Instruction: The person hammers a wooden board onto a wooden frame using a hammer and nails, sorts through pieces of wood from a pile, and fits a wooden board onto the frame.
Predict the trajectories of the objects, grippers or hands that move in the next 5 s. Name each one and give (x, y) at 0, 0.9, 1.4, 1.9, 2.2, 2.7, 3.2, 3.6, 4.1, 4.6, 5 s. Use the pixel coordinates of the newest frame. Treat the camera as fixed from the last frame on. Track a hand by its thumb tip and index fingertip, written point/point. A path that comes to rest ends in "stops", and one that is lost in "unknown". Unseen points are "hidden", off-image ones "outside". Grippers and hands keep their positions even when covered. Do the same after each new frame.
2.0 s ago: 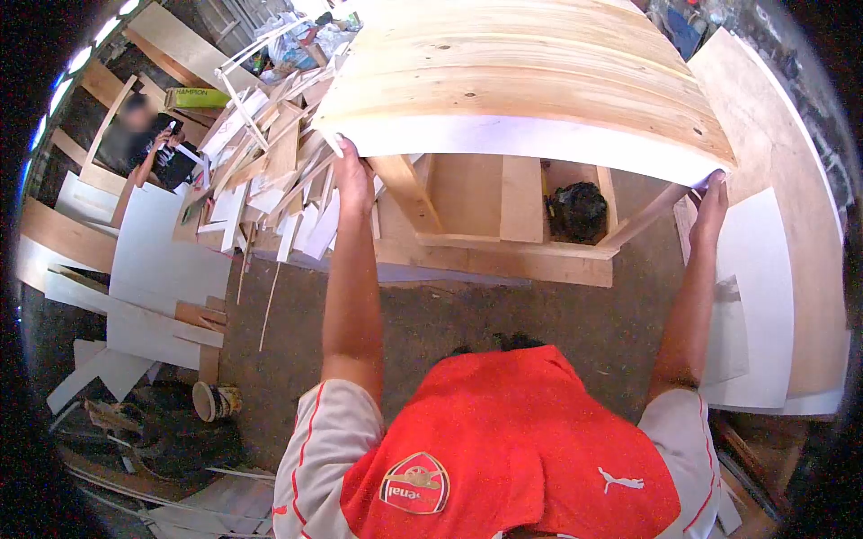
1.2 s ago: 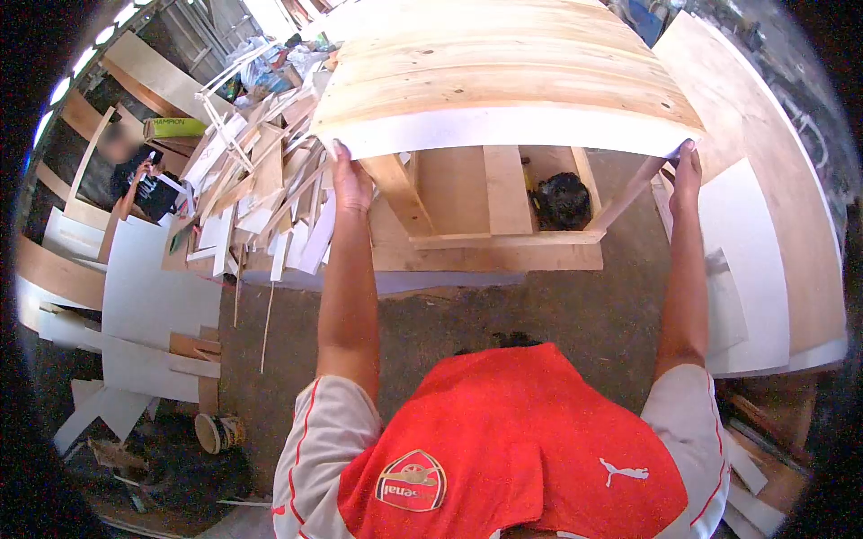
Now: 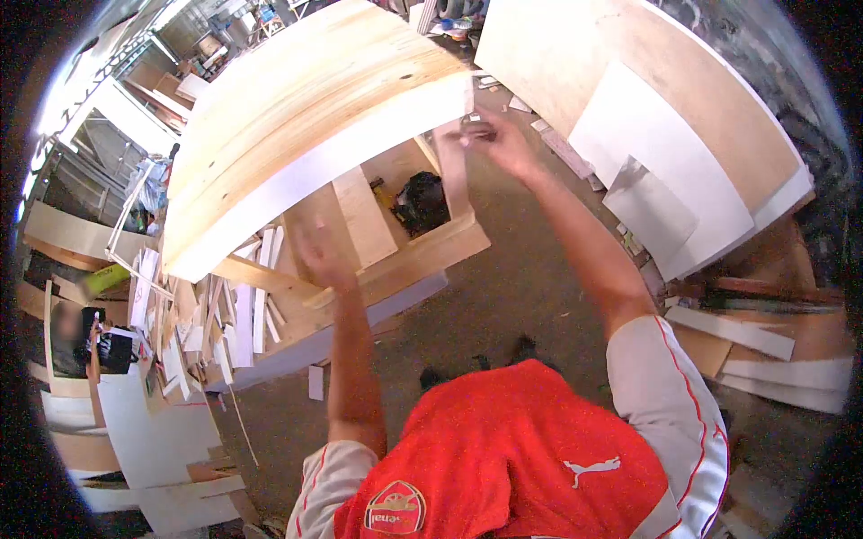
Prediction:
left hand: (320, 224)/(305, 220) (418, 128)/(420, 132) (416, 146)/(388, 163) (508, 119)/(467, 130) (521, 101)/(482, 110) (505, 75)/(482, 84) (453, 55)/(448, 61) (419, 44)/(420, 48) (395, 36)/(395, 40) (356, 52)/(359, 56) (334, 54)/(339, 58)
right hand: (462, 141)/(469, 103) (479, 122)/(463, 94) (477, 102)/(455, 77) (519, 99)/(492, 79) (536, 86)/(511, 70) (525, 69)/(505, 56) (475, 50)/(458, 41) (437, 38)/(421, 32) (410, 32)/(396, 31) (368, 42)/(359, 43) (345, 46)/(337, 49)

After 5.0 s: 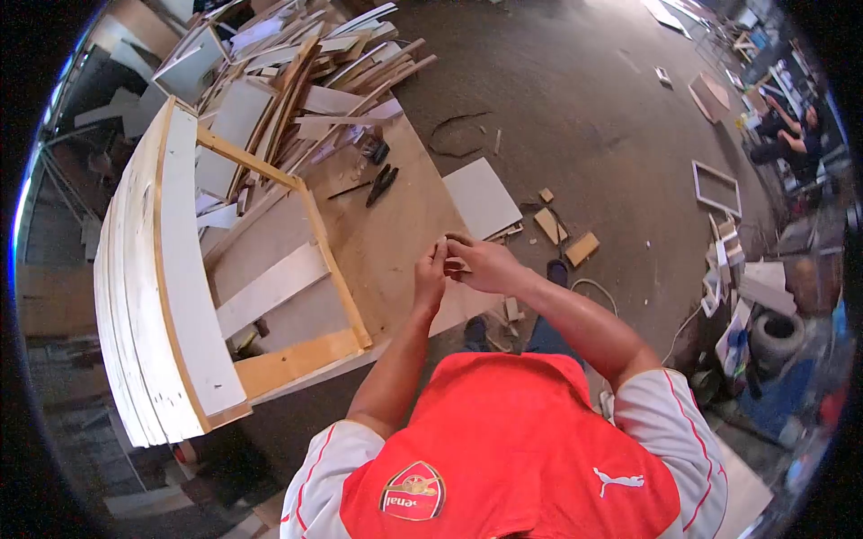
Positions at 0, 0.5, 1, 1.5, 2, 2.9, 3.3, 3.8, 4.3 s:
triangular plywood corner box: (240, 121) (240, 121) (240, 121) (240, 121) (240, 121) (240, 121) (240, 121) (247, 120) (243, 139)
long orange-brown plank: (290, 92) (290, 92) (290, 92) (290, 92) (290, 92) (297, 82) (306, 90) (329, 101) (318, 92)
left hand: (441, 241)/(454, 245) (521, 125)/(525, 128) (492, 73)/(496, 76) (435, 26)/(443, 29) (378, 28)/(387, 29) (305, 65)/(315, 76) (317, 75)/(323, 76) (331, 76)/(341, 92) (327, 68)/(338, 81)
right hand: (452, 271)/(447, 248) (547, 151)/(531, 126) (525, 90)/(502, 71) (463, 29)/(442, 25) (412, 11)/(389, 11) (318, 43)/(293, 47) (334, 47)/(313, 56) (287, 67)/(270, 69) (256, 93)/(252, 96)

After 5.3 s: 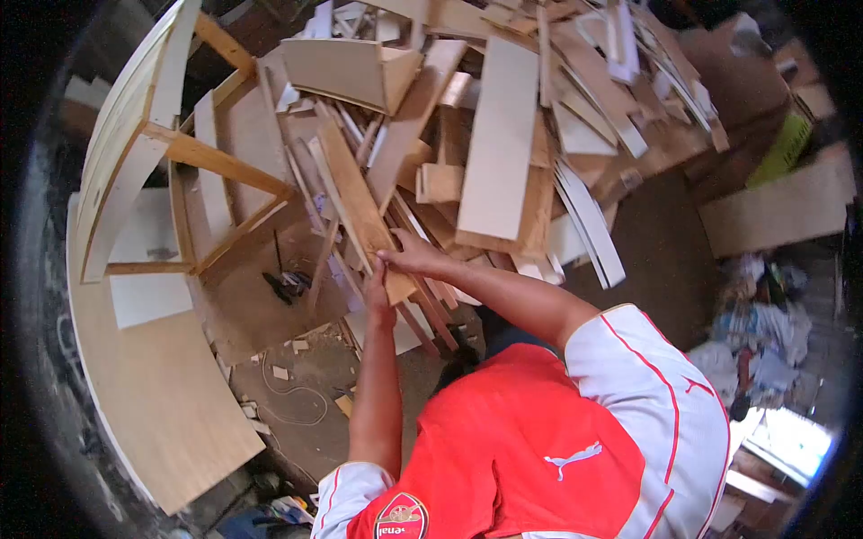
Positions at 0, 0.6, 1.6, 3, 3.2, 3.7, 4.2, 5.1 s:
long cream plywood panel: (499, 137) (501, 137) (475, 128) (460, 118) stops
short plank with screws: hidden hidden (524, 136) (383, 222) (367, 252) (416, 250) (518, 200) (506, 178)
left hand: (379, 261)/(385, 257) (399, 260)/(364, 259) (449, 189)/(459, 202) (393, 260)/(432, 244) (370, 295)/(407, 281) (438, 294)/(446, 292) (540, 218)/(524, 218) (522, 193)/(532, 200)
right hand: (378, 255)/(394, 232) (503, 235)/(518, 232) (541, 157)/(542, 162) (455, 309)/(454, 298) (433, 332)/(437, 325) (465, 305)/(476, 305) (542, 218)/(539, 224) (534, 153)/(524, 157)

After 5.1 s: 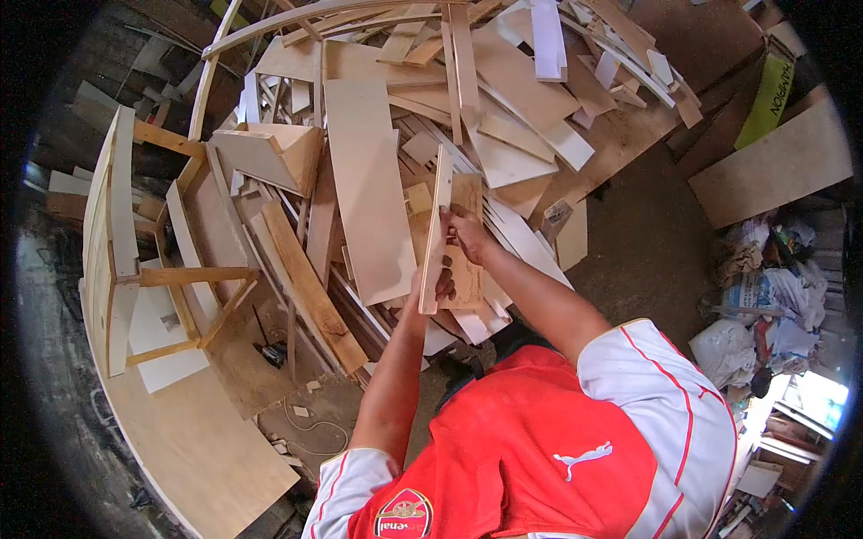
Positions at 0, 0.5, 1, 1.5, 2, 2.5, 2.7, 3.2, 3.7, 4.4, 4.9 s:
open wooden stick frame: (337, 30) (337, 30) (337, 30) (337, 30) (337, 30) (331, 11) (338, 7) outside outside (791, 297) (775, 347)
short plank with screws: (436, 229) (427, 271) (440, 245) (443, 226) (439, 240) stops
short pale plywood strip: (516, 137) (516, 137) (510, 134) (501, 138) (509, 155) stops
left hand: (432, 259)/(444, 265) (414, 275)/(418, 289) (437, 239)/(424, 234) (475, 185)/(464, 184) (479, 161)/(472, 161) (192, 95)/(182, 113) (202, 93)/(209, 128) (172, 94)/(189, 129) (141, 243)/(184, 223) unknown
right hand: (443, 210)/(438, 213) (425, 262)/(431, 245) (505, 173)/(512, 152) (506, 150)/(512, 125) (500, 124)/(508, 113) outside outside outside unknown

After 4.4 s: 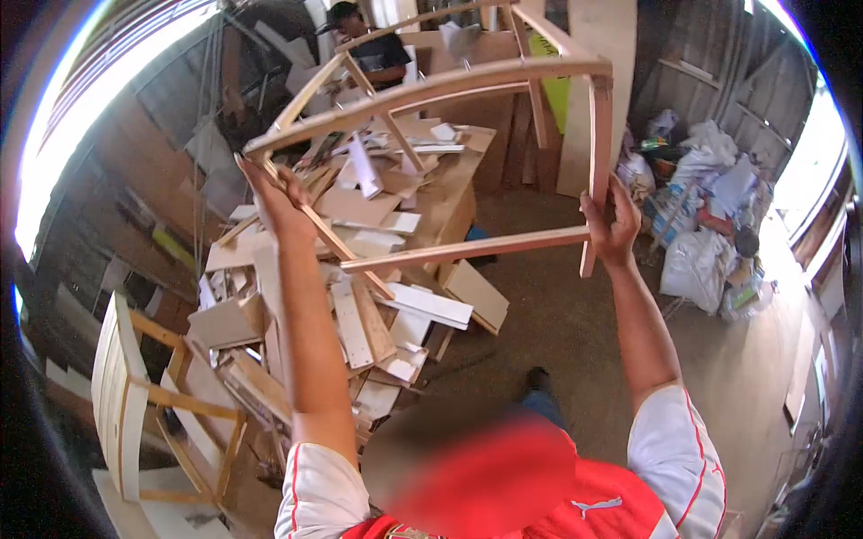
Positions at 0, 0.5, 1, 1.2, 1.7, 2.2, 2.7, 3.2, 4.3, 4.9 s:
open wooden stick frame: (445, 128) (568, 166) (603, 212) (601, 242) (571, 289) (549, 295) (546, 297) (544, 289) stops
left hand: (239, 167)/(278, 175) (441, 182)/(457, 203) (500, 207)/(520, 213) (530, 239)/(537, 246) (531, 304)/(526, 306) (520, 322)/(512, 322) (528, 327)/(517, 327) (510, 300)/(510, 306) (364, 331)/(342, 328) (347, 304)/(323, 309)
right hand: (585, 196)/(600, 169) (693, 195)/(677, 194) (691, 230)/(684, 230) (677, 252)/(672, 254) (623, 296)/(625, 299) (596, 297)/(597, 297) (587, 306)/(591, 296) (518, 297)/(521, 288) (373, 321)/(382, 318) (369, 302)/(375, 300)

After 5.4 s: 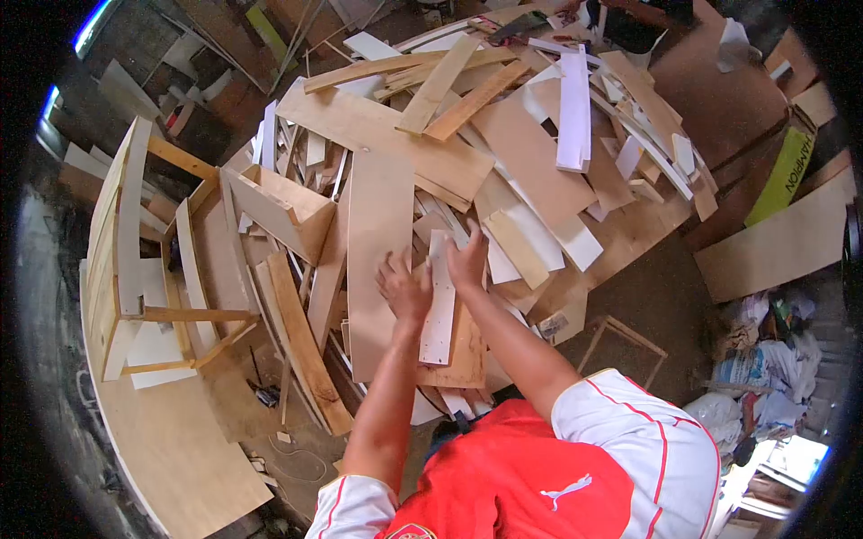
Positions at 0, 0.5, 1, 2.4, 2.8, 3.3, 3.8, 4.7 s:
long cream plywood panel: (379, 256) (394, 247) (396, 248) (423, 218) stops
long light pine board: (438, 84) (436, 82) (444, 79) (311, 456) (255, 473) (205, 449) (187, 428) (166, 366)
left hand: (427, 265)/(403, 248) (398, 223)/(362, 200) (399, 218)/(364, 200) (328, 532)/(315, 521) (281, 530)/(287, 522) (232, 498)/(234, 491) (203, 469)/(206, 468) (184, 412)/(186, 411)
right hand: (446, 237)/(472, 220) (403, 147)/(416, 113) (418, 124)/(429, 100) (278, 523)/(274, 494) (221, 512)/(216, 495) (172, 475)/(172, 466) (158, 452)/(157, 443) (133, 393)/(136, 386)

